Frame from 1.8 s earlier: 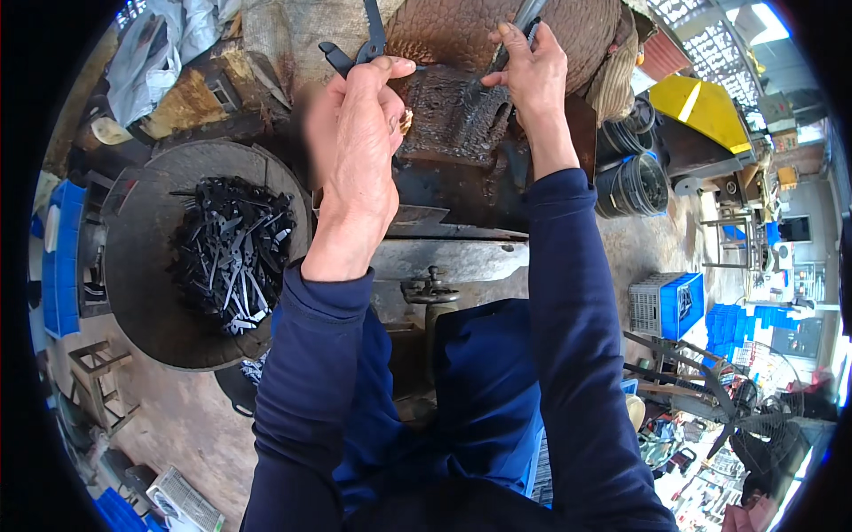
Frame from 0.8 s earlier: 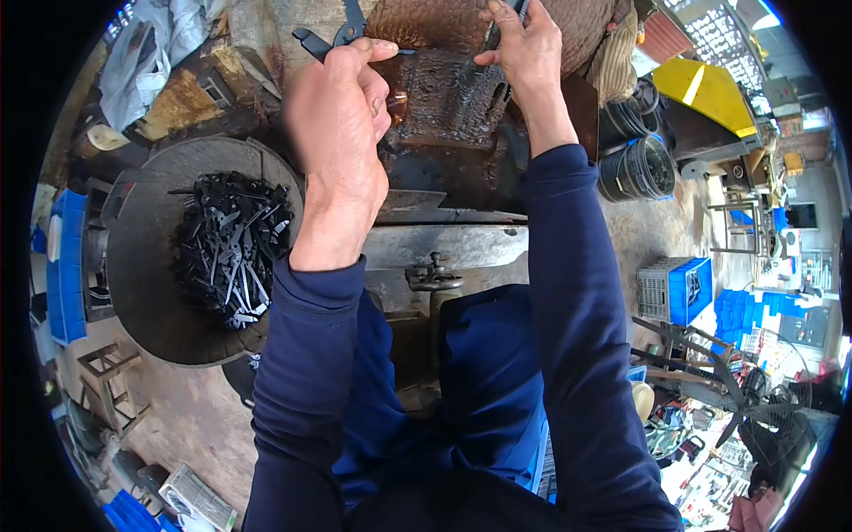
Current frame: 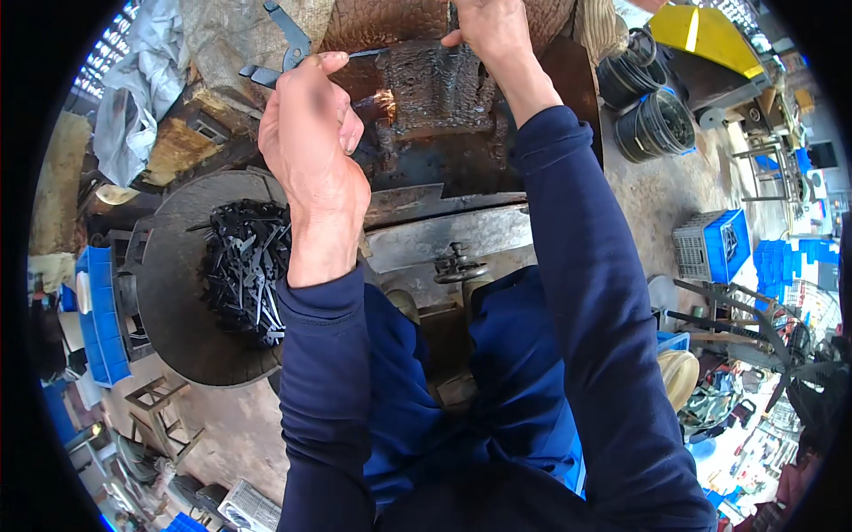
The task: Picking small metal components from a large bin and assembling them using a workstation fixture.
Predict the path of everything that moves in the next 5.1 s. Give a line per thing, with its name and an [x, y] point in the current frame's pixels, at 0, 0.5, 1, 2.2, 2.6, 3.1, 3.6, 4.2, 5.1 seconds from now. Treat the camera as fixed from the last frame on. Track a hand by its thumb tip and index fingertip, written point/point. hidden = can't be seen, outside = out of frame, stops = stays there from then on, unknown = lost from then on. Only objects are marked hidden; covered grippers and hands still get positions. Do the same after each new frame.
hinged rusty fixture with lever handle: [449, 73] [450, 70] [442, 68] [453, 107] [464, 170] [466, 182] stops
bunch of ground plier halves: hidden hidden outside [521, 76] [520, 116] [517, 160] [537, 99] [555, 110] [572, 140]
dark steel plier halves: [286, 53] [282, 56] [282, 58] [309, 57] [383, 74] [402, 109] [446, 70] [389, 89] hidden
steel plier half: [366, 53] [370, 53] [372, 52] hidden hidden hidden [477, 75] [511, 107] [540, 109]
left hand: [309, 61]/[340, 62] [308, 59]/[337, 60] [308, 60]/[337, 59] [334, 58]/[352, 56] [388, 85]/[383, 92] [403, 121]/[391, 115] [453, 90]/[458, 102] [388, 104]/[393, 109] [406, 117]/[414, 109]
right hand: outside outside outside [478, 84]/[476, 75] [510, 248]/[479, 233] [504, 177]/[489, 165] [508, 81]/[492, 76] [520, 94]/[514, 89] [567, 85]/[543, 88]

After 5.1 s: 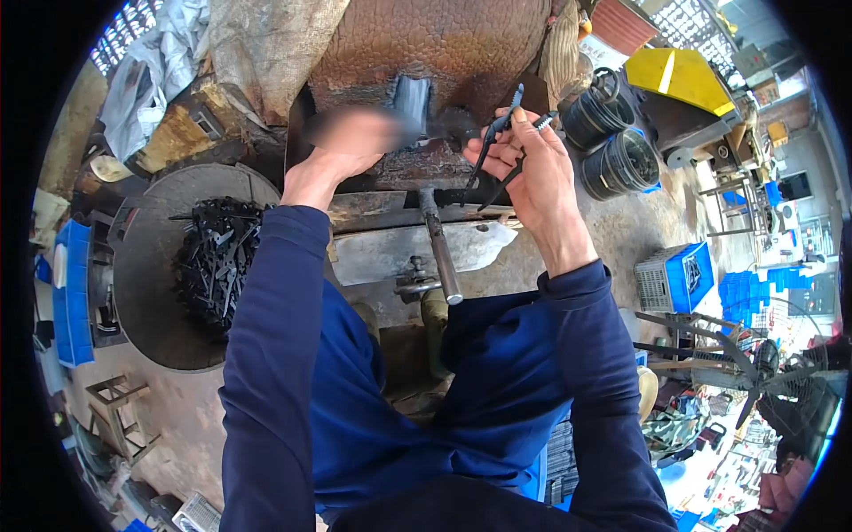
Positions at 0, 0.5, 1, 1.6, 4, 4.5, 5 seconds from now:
hinged rusty fixture with lever handle: [427, 197] [427, 197] [423, 190] [440, 123] hidden hidden [437, 97]
bunch of ground plier halves: [522, 157] [517, 175] [506, 122] [491, 64] hidden hidden hidden
left hand: [382, 135]/[391, 129] [358, 116]/[355, 119] [336, 113]/[334, 125] [387, 85]/[380, 81] [207, 335]/[201, 322] stops
right hand: [520, 109]/[500, 113] [483, 174]/[477, 172] [450, 269]/[428, 247] [450, 63]/[454, 57] unknown

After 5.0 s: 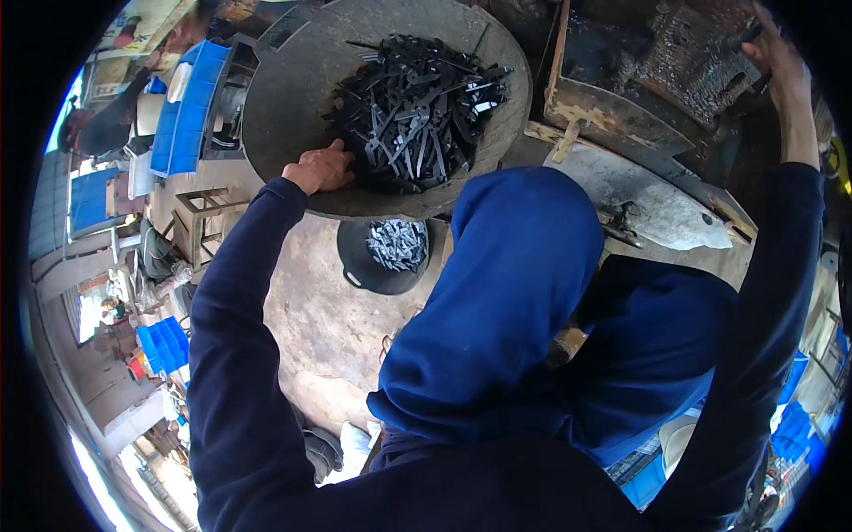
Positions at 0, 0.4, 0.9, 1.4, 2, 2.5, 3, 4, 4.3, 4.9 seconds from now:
hinged rusty fixture with lever handle: [712, 64] [711, 62] [709, 61] [707, 62] [708, 63] [709, 57] [710, 64] [720, 106] [702, 120] [698, 162]
bunch of ground plier halves: hidden hidden hidden hidden hidden hidden hidden hidden [787, 87] [752, 201]
dark steel plier half: hidden hidden hidden [325, 146] [410, 103] [342, 123] [363, 48] hidden hidden [688, 48]
left hand: [350, 179]/[350, 161] [346, 179]/[352, 159] [346, 181]/[344, 168] [304, 159]/[303, 142] [413, 117]/[401, 112] [349, 130]/[340, 126] [364, 65]/[361, 70] [750, 27]/[743, 29] outside/[710, 7] [684, 54]/[669, 47]

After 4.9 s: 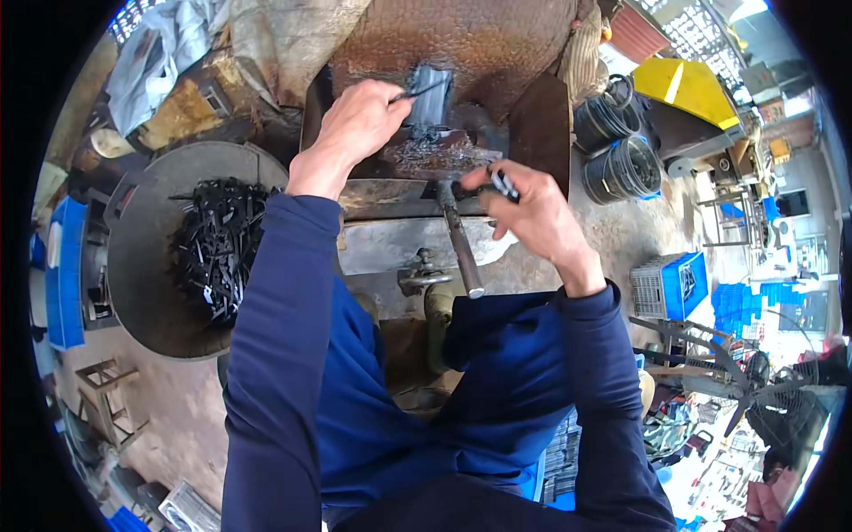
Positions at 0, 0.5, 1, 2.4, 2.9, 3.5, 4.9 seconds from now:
hinged rusty fixture with lever handle: [443, 186] [443, 186] [443, 186] [443, 186] [444, 183] [456, 132] [448, 88]
bunch of ground plier halves: [503, 186] [532, 121] [525, 110] [559, 154] [472, 254] [533, 87] [502, 9]
dark steel plier half: [413, 93] [423, 94] [460, 82] [406, 121] [397, 121] hidden [373, 58]
left hand: [407, 102]/[399, 102] [409, 105]/[405, 100] [459, 96]/[463, 113] [386, 108]/[382, 106] [367, 112]/[356, 119] [414, 67]/[406, 70] [193, 262]/[193, 273]
right hand: [481, 210]/[469, 193] [509, 105]/[498, 105] [498, 91]/[490, 91] [550, 129]/[533, 140] [469, 260]/[447, 236] [486, 78]/[494, 69] [466, 7]/[484, 1]

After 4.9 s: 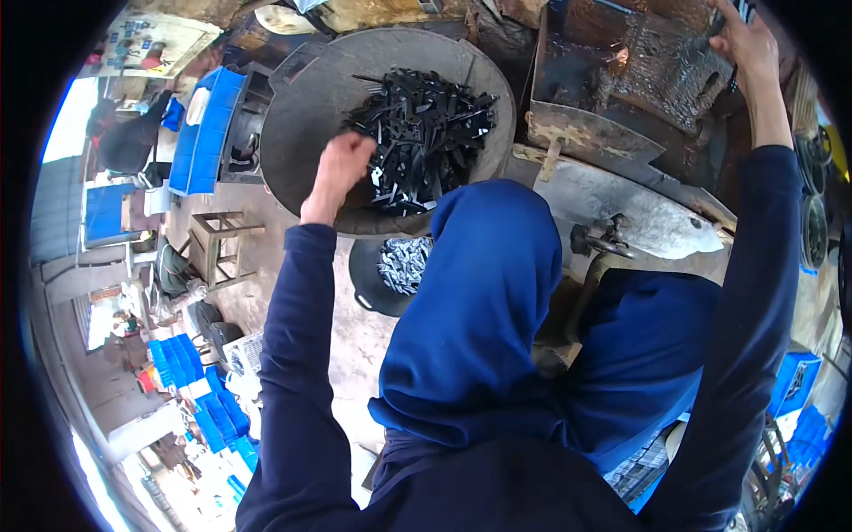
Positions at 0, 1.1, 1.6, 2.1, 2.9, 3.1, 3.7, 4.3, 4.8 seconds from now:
hinged rusty fixture with lever handle: [686, 66] [690, 68] [688, 71] [698, 93] [657, 57] [652, 59] [640, 64] [640, 66] [719, 103]
dark steel plier halves: hidden [362, 133] [467, 47] outside [715, 16] [720, 22] [722, 27] [722, 32] [715, 22]
left hand: [371, 141]/[368, 153] [361, 130]/[362, 133] [452, 65]/[448, 67] outside/[713, 12] [709, 38]/[702, 57] [710, 42]/[701, 58] [712, 48]/[700, 61] [712, 56]/[699, 66] [710, 42]/[697, 50]

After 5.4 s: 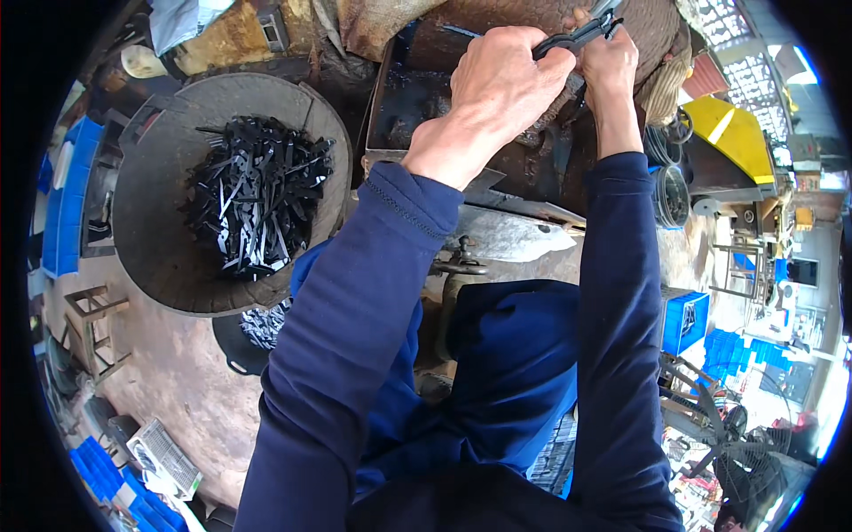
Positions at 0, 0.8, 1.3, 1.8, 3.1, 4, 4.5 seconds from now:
hinged rusty fixture with lever handle: [552, 113] [547, 105] [541, 93] [543, 97] [526, 188] stops
bunch of ground plier halves: [611, 27] [607, 26] [606, 26] [627, 71] [609, 171] [625, 166] [626, 180]
dark steel plier half: [461, 32] [455, 29] hidden hidden hidden [597, 142] [605, 149]
dark steel plier halves: [570, 39] [561, 34] [549, 19] outside [508, 68] [490, 90] [506, 111]
left hand: [560, 61]/[531, 75] [555, 56]/[535, 66] [541, 39]/[524, 52] [518, 12]/[512, 17] [506, 87]/[495, 88] [476, 92]/[475, 103] [490, 107]/[486, 96]
right hand: [582, 12]/[583, 22] [581, 20]/[577, 20] [578, 11]/[574, 17] [589, 54]/[585, 56] [600, 142]/[586, 134] [620, 134]/[604, 131] [634, 139]/[615, 140]

